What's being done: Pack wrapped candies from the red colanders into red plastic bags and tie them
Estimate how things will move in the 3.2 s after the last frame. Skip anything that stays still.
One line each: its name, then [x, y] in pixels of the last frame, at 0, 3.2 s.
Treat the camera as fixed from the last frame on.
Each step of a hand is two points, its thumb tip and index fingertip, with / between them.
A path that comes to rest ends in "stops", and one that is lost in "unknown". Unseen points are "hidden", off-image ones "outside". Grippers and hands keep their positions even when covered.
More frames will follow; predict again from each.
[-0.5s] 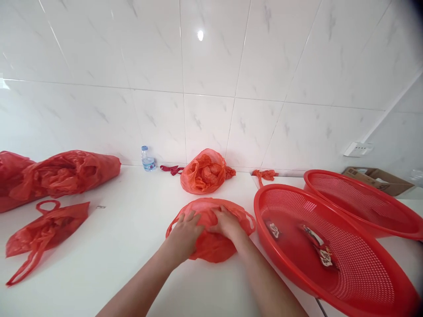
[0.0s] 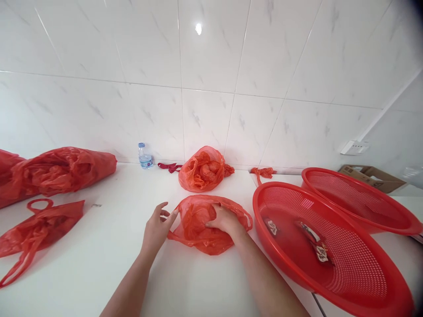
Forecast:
left hand: [177, 211]/[171, 204] [168, 212]/[171, 202]

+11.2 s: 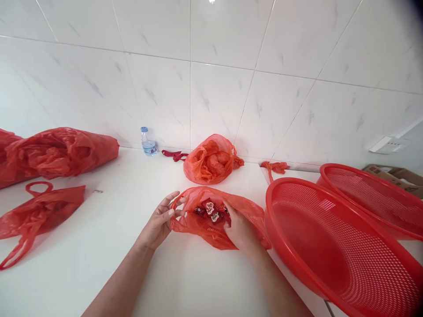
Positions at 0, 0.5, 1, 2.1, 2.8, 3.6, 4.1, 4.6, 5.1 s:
red plastic bag: [215, 218] [217, 218] [210, 211] [212, 218] [211, 218] [210, 217] [212, 217] [211, 216] [211, 220]
left hand: [175, 209]/[179, 193] [174, 209]/[177, 192] [165, 203]/[166, 185] [197, 221]/[207, 205] [199, 211]/[205, 203] [192, 206]/[197, 204] [203, 213]/[207, 207] [198, 207]/[202, 206] [197, 207]/[199, 203]
right hand: [229, 221]/[224, 200] [231, 210]/[229, 205] [240, 206]/[247, 190] [236, 202]/[237, 194] [228, 210]/[225, 203] [234, 213]/[226, 202] [231, 209]/[225, 202] [205, 235]/[207, 231] [196, 252]/[202, 259]

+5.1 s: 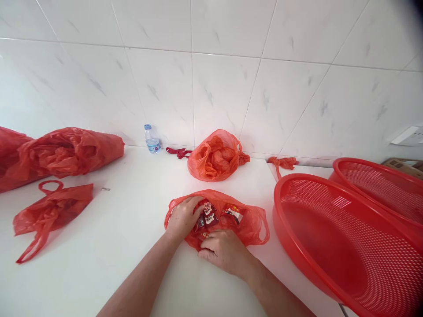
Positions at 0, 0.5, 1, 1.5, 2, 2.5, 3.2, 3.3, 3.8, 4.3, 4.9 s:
red plastic bag: [217, 218] [216, 221] [214, 222] [216, 223] [216, 223] [216, 223] [216, 223] [216, 223] [216, 223] [213, 221] [212, 228]
dark red candy packet: [210, 219] [210, 221] [210, 221] [219, 216] [225, 217] [224, 216] [222, 214] [222, 214] [220, 217] [217, 221] [216, 242]
left hand: [202, 204]/[204, 200] [205, 212]/[206, 214] [206, 212]/[207, 218] [199, 202]/[203, 201] [197, 203]/[201, 192] [198, 205]/[206, 201] [200, 211]/[208, 209] [201, 213]/[208, 211] [199, 212]/[205, 214] [205, 217]/[203, 214] [207, 217]/[204, 215]
right hand: [201, 251]/[208, 257] [214, 226]/[210, 218] [216, 222]/[211, 220] [228, 212]/[225, 217] [239, 206]/[233, 204] [238, 218]/[229, 205] [237, 212]/[230, 204] [239, 211]/[231, 204] [231, 210]/[226, 208] [221, 218]/[216, 215] [214, 229]/[215, 222]

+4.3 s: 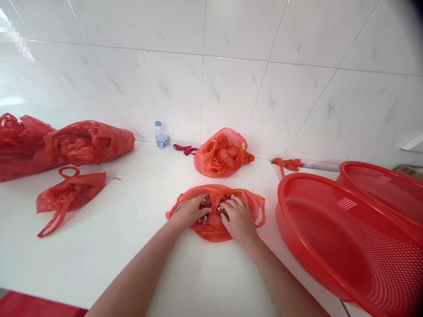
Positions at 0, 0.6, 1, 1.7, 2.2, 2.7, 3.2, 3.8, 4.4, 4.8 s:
red plastic bag: [216, 213] [215, 219] [216, 220] [217, 232] stops
dark red candy packet: [206, 202] [204, 205] [207, 211] [205, 224] [205, 221] [205, 221] [204, 214] [204, 213] [205, 212] [204, 218]
dark red candy packet: [221, 209] [221, 226] [218, 237] [218, 237] [218, 237] [215, 237] [226, 223] [227, 218] [220, 219] [215, 220]
dark red candy packet: [204, 219] [204, 219] [204, 219] [204, 219] [204, 219] [204, 219] [204, 219] [204, 219] [204, 239] [211, 228]
long orange and white candy packet: [236, 207] [236, 207] [236, 207] [230, 216] [236, 217] hidden hidden hidden [236, 227] [236, 227]
left hand: [208, 209]/[207, 207] [211, 208]/[207, 207] [203, 204]/[208, 198] [207, 209]/[215, 199] [203, 204]/[211, 190] [199, 202]/[209, 203] [210, 218]/[212, 210] [203, 217]/[214, 201] [204, 207]/[213, 200] [201, 209]/[213, 204]
right hand: [224, 212]/[219, 208] [217, 221]/[218, 214] [207, 250]/[209, 254] [224, 220]/[225, 207] [237, 215]/[230, 209] [214, 237]/[213, 226] [229, 213]/[222, 211] [232, 211]/[226, 207] [203, 248]/[199, 239] [220, 231]/[208, 230]

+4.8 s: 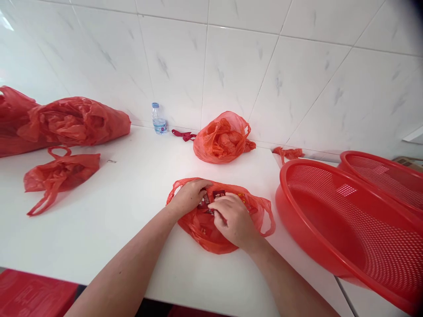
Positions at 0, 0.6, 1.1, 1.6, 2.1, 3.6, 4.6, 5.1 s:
dark red candy packet: [204, 200] [204, 201] [203, 202] [204, 202] [204, 202] [219, 203] [218, 200] [217, 200]
dark red candy packet: [211, 210] hidden hidden hidden [220, 221] stops
small red wrapped candy: [203, 225] [202, 228] [202, 230] [206, 225] [220, 203] [220, 227] stops
left hand: [202, 191]/[214, 187] [201, 191]/[213, 187] [201, 192]/[213, 186] [201, 193]/[214, 188] [202, 194]/[214, 194] [218, 219]/[226, 203] [214, 204]/[223, 200] [214, 201]/[222, 200]
right hand: [221, 211]/[209, 210] [206, 230]/[206, 225] [204, 234]/[203, 231] [208, 229]/[210, 230] [223, 203]/[218, 202] [234, 198]/[233, 191] [227, 199]/[228, 205] [228, 198]/[230, 205]

